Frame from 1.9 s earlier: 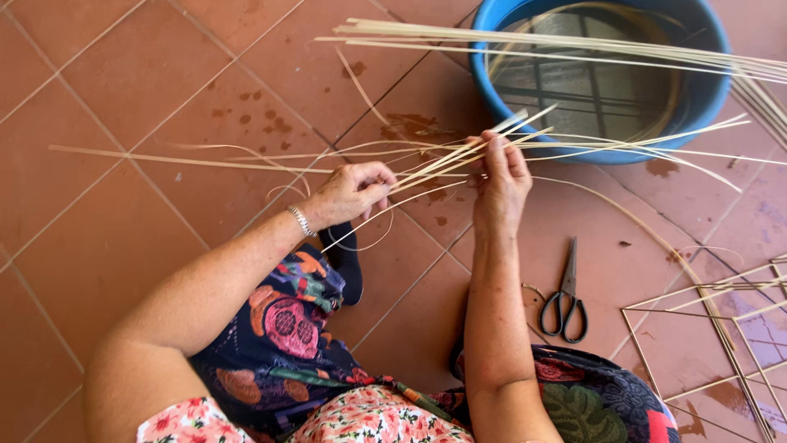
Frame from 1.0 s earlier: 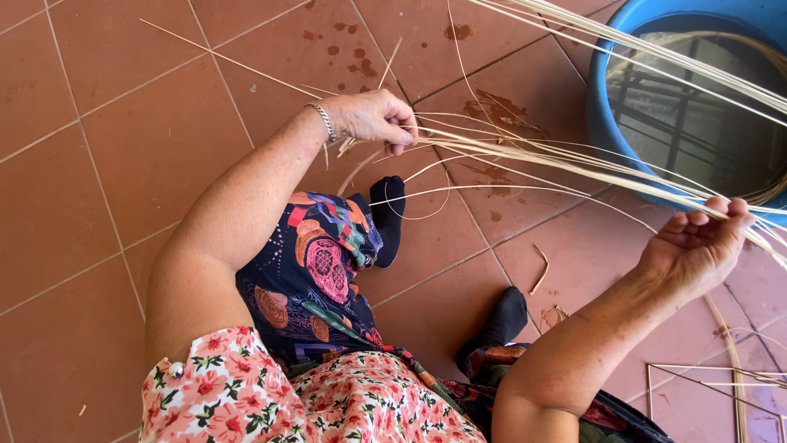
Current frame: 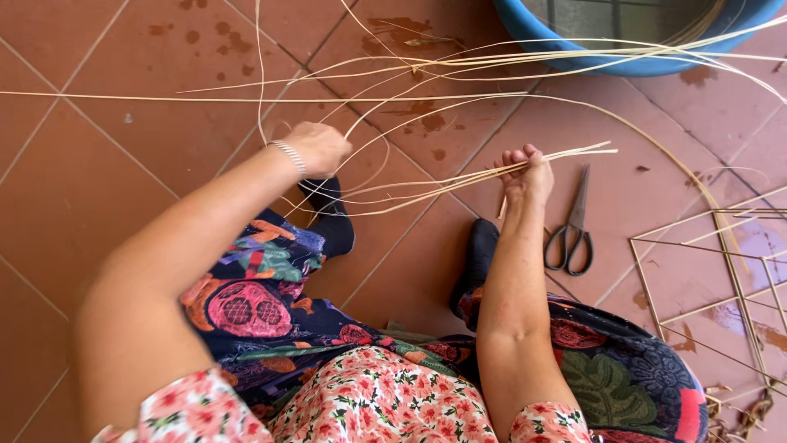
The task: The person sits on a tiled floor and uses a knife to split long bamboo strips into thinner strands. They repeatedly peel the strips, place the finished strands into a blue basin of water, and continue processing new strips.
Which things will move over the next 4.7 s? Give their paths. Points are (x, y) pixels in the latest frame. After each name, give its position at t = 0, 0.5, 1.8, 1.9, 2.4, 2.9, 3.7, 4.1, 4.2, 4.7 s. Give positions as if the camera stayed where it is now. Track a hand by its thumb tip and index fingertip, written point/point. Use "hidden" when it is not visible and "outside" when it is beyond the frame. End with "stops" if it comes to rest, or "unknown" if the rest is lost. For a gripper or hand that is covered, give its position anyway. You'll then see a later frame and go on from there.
bundle of thin split bamboo strands: (412, 198) (417, 200) (373, 175) (369, 172) (395, 174) (420, 136) (512, 48) (513, 73) (509, 62) (504, 122)
left hand: (324, 160)/(334, 159) (415, 128)/(412, 125) (133, 136)/(116, 132) (120, 133)/(103, 136) (356, 158)/(360, 118) (345, 151)/(340, 144) (389, 79)/(374, 35) (411, 107)/(406, 70) (410, 92)/(403, 80) (408, 82)/(428, 75)
right hand: (540, 151)/(529, 147) (536, 150)/(521, 145) (560, 155)/(553, 141) (563, 152)/(556, 140) (531, 139)/(519, 132) (578, 119)/(562, 120) (786, 80)/(775, 79) (780, 70)/(754, 83) (786, 60)/(740, 83) (719, 49)/(715, 50)

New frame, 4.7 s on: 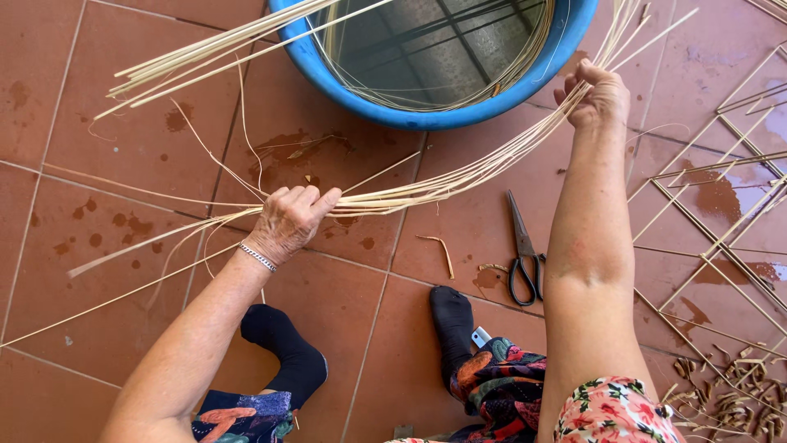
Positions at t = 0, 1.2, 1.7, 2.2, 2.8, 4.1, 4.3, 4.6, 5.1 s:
bundle of thin split bamboo strands: (424, 191) (413, 50) (396, 70) (501, 32) (507, 47) (499, 19) stops
long single bamboo strip: (203, 261) (203, 261) (203, 261) (203, 261) (203, 261) (181, 237) (163, 241) (141, 285) (181, 350)
broad-bladed knife with wooden handle: (481, 337) (481, 337) (481, 337) (481, 337) (481, 337) (481, 337) (481, 337) (494, 331) (514, 323)
right hand: (589, 60)/(588, 60) (664, 18)/(648, 20) (654, 54)/(642, 59) (660, 59)/(649, 64) (637, 60)/(623, 74) (416, 145)/(419, 148) (401, 150)/(409, 146) (464, 212)/(457, 201) (522, 342)/(538, 328)

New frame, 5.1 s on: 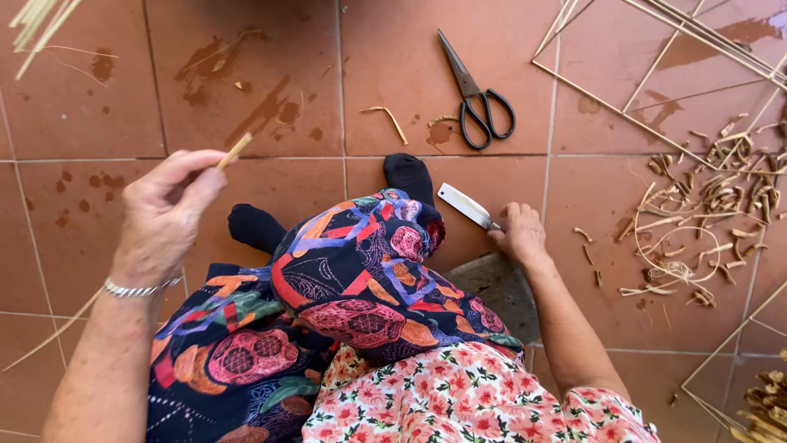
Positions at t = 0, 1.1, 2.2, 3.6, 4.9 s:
long single bamboo strip: (98, 295) outside outside outside hidden
broad-bladed knife with wooden handle: (475, 212) (361, 256) (360, 267) (372, 262) (387, 310)
left hand: (219, 178)/(225, 168) (321, 208)/(321, 203) (326, 225)/(322, 223) (337, 229)/(342, 225) (350, 239)/(346, 230)
right hand: (492, 232)/(505, 213) (415, 213)/(350, 179) (410, 242)/(343, 202) (426, 234)/(345, 213) (471, 219)/(365, 204)

